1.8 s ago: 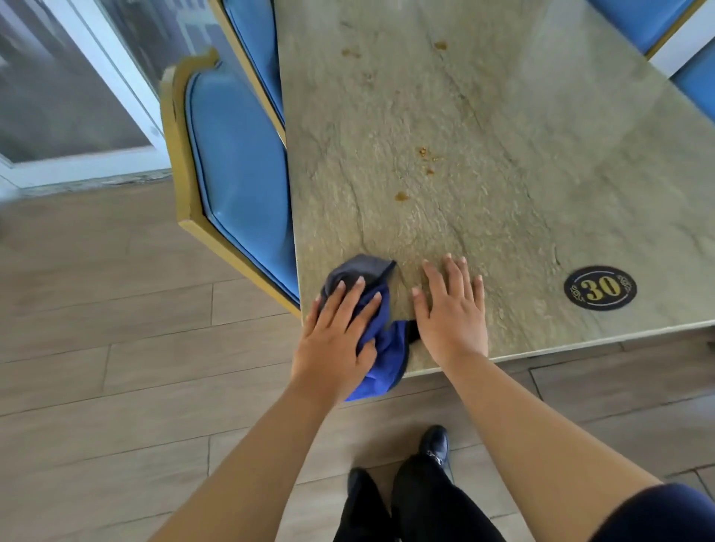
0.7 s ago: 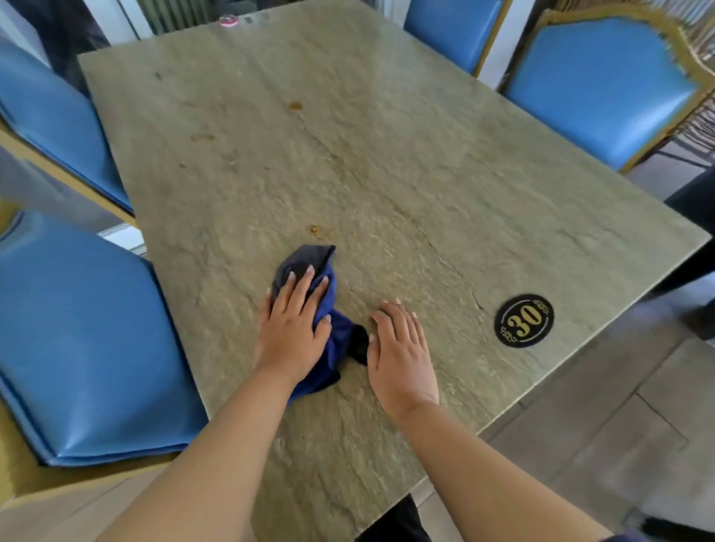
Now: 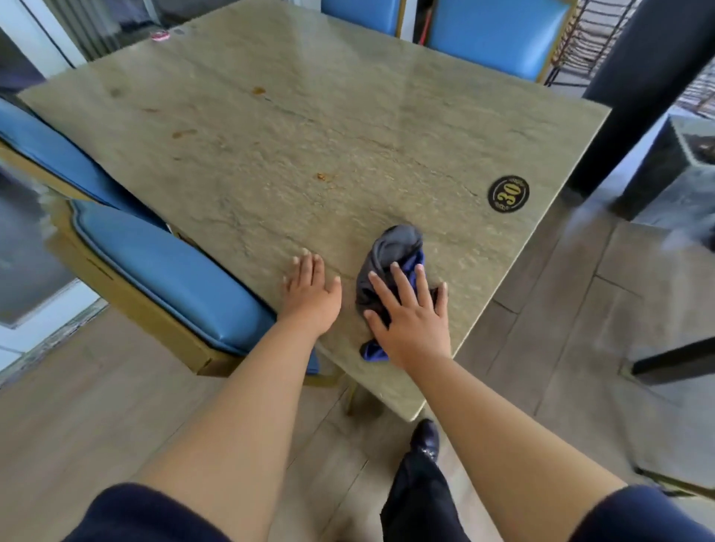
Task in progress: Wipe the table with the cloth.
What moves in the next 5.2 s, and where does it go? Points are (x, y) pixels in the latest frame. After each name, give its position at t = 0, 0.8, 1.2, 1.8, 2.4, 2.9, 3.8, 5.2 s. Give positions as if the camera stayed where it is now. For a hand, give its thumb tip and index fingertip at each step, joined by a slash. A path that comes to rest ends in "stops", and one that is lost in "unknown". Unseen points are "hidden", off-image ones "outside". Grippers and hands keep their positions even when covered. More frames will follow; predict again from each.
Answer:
blue and gray cloth: (391, 291) (394, 208) (354, 193) (324, 194) (345, 179) (287, 159) (312, 202) (272, 121)
left hand: (333, 276)/(314, 255) (312, 243)/(290, 188) (297, 245)/(292, 187) (270, 177)/(285, 176) (263, 173)/(275, 148) (256, 166)/(257, 133) (254, 162)/(267, 150) (219, 145)/(232, 136)
right hand: (369, 308)/(378, 270) (364, 212)/(394, 187) (347, 201)/(356, 178) (315, 200)/(338, 175) (337, 164)/(367, 157) (297, 151)/(275, 143) (315, 196)/(324, 177) (269, 111)/(273, 96)

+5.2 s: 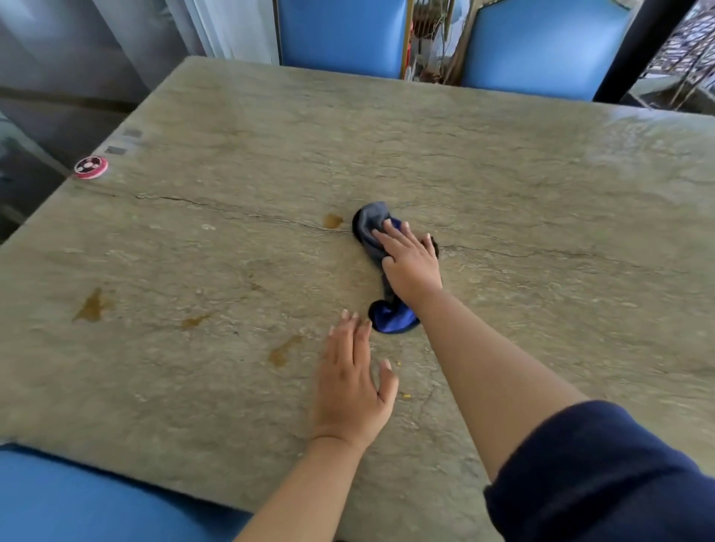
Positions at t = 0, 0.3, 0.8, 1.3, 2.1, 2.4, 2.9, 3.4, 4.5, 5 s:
blue and gray cloth: (393, 266) (398, 309) (350, 219) (348, 228) (280, 223) (296, 242) (191, 218) (121, 221) (64, 285) (105, 333)
left hand: (381, 359)/(366, 322) (325, 310)/(326, 292) (285, 290)/(278, 261) (279, 291)/(276, 259) (298, 206)/(286, 174) (301, 240)/(297, 200) (195, 209)/(199, 183) (123, 204)/(115, 194) (68, 268)/(64, 253) (100, 299)/(111, 268)
right hand: (388, 255)/(373, 227) (395, 294)/(383, 260) (335, 206)/(334, 180) (336, 216)/(332, 189) (347, 239)/(361, 214) (338, 239)/(359, 214) (268, 226)/(293, 202) (225, 227)/(246, 200) (183, 247)/(203, 218) (153, 274)/(157, 246)

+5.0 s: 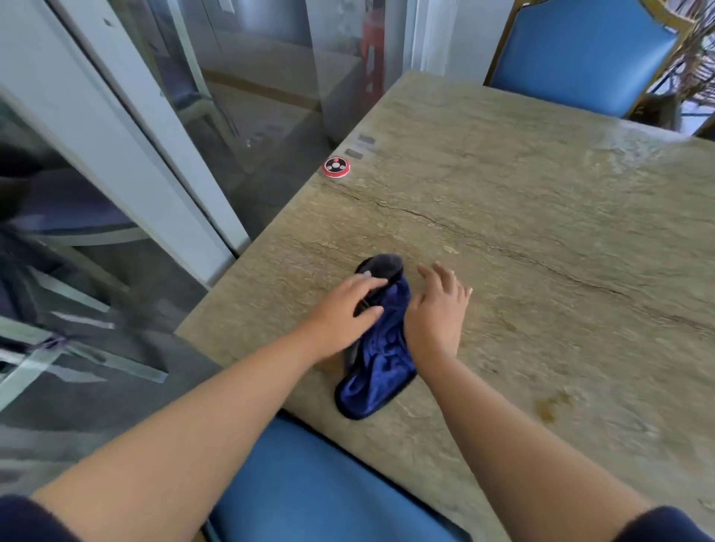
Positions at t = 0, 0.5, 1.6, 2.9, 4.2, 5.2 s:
blue and gray cloth: (377, 339) (364, 275) (333, 363) (485, 469) (579, 472) (692, 397)
left hand: (382, 307)/(386, 277) (276, 306)/(268, 280) (306, 287)/(296, 272) (463, 330)/(458, 297) (506, 356)/(497, 316) outside
right hand: (423, 293)/(422, 264) (329, 250)/(363, 227) (302, 363)/(296, 320) (458, 478)/(442, 418) (547, 455)/(547, 402) outside

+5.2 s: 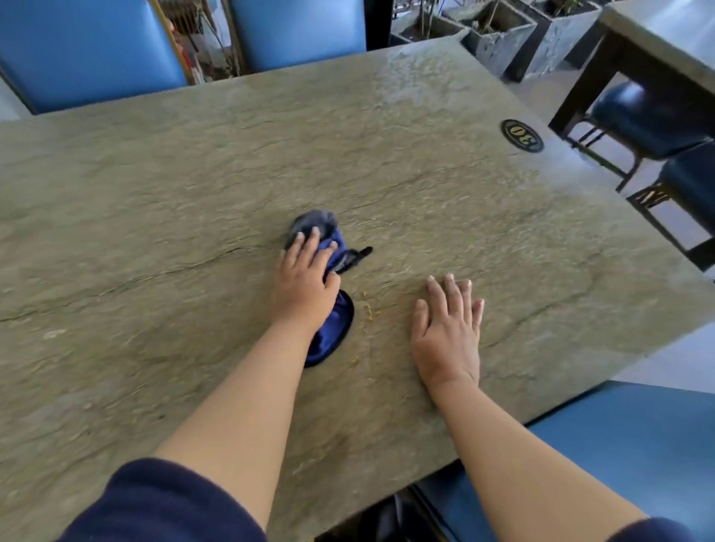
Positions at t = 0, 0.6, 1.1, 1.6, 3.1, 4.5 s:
blue and gray cloth: (322, 285) (310, 323) (341, 427) (407, 376) (387, 439) (343, 367)
left hand: (332, 269)/(329, 242) (317, 308)/(322, 280) (321, 372)/(334, 333) (283, 397)/(289, 347) (267, 396)/(290, 350) (376, 347)/(357, 307)
right hand: (424, 302)/(434, 276) (434, 307)/(438, 280) (402, 358)/(417, 330) (368, 351)/(405, 319) (347, 404)/(364, 361) (446, 331)/(425, 298)

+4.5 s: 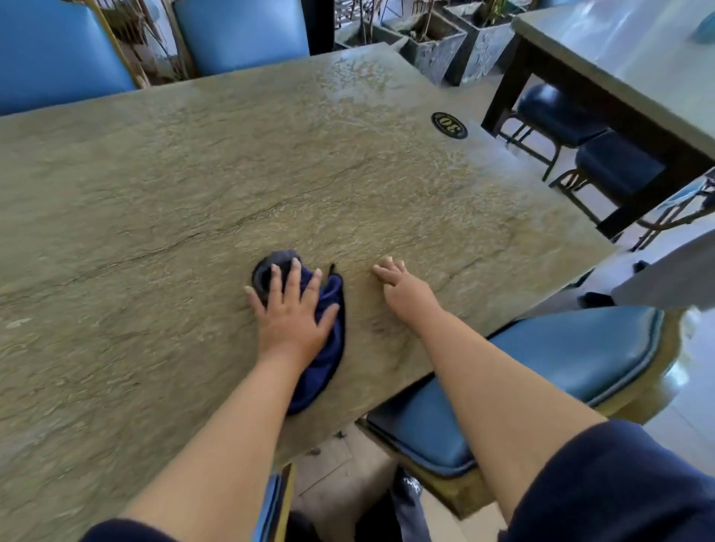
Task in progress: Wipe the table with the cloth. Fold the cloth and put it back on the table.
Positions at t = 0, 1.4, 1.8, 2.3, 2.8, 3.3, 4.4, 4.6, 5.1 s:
blue and gray cloth: (305, 327) (375, 350) (279, 392) (363, 527) outside outside outside outside outside
left hand: (332, 305)/(314, 276) (395, 355)/(397, 324) (298, 379)/(276, 359) (353, 496)/(349, 474) outside outside outside outside (650, 238)/(687, 234)
right hand: (392, 286)/(373, 263) (416, 256)/(396, 229) (329, 349)/(312, 322) (352, 421)/(346, 410) (426, 509)/(384, 508) outside outside outside outside

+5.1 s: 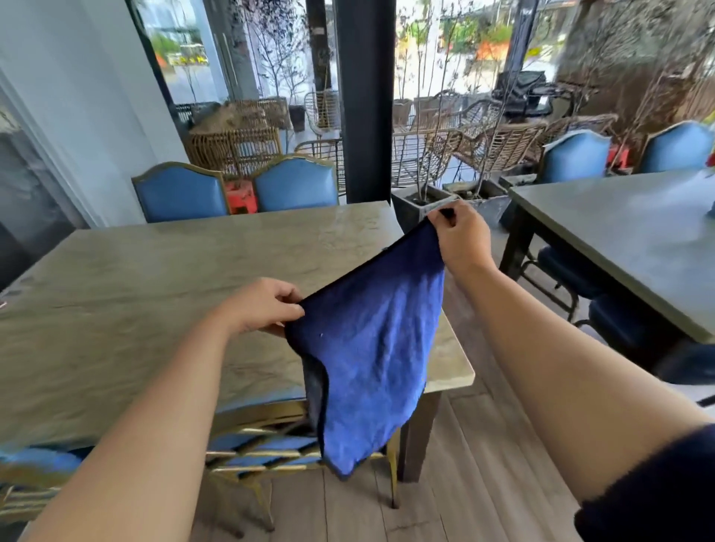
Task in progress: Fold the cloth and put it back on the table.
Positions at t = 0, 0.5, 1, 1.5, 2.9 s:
blue and gray cloth: (369, 341) (399, 302) (422, 279) (417, 298) (431, 326)
left hand: (298, 313)/(305, 312) (351, 254)/(365, 243) (411, 250)/(406, 242) (398, 261)/(403, 240) (437, 330)/(421, 307)
right hand: (434, 209)/(435, 213) (423, 202)/(426, 207) (428, 244)/(420, 237) (421, 264)/(427, 254) (451, 318)/(444, 303)

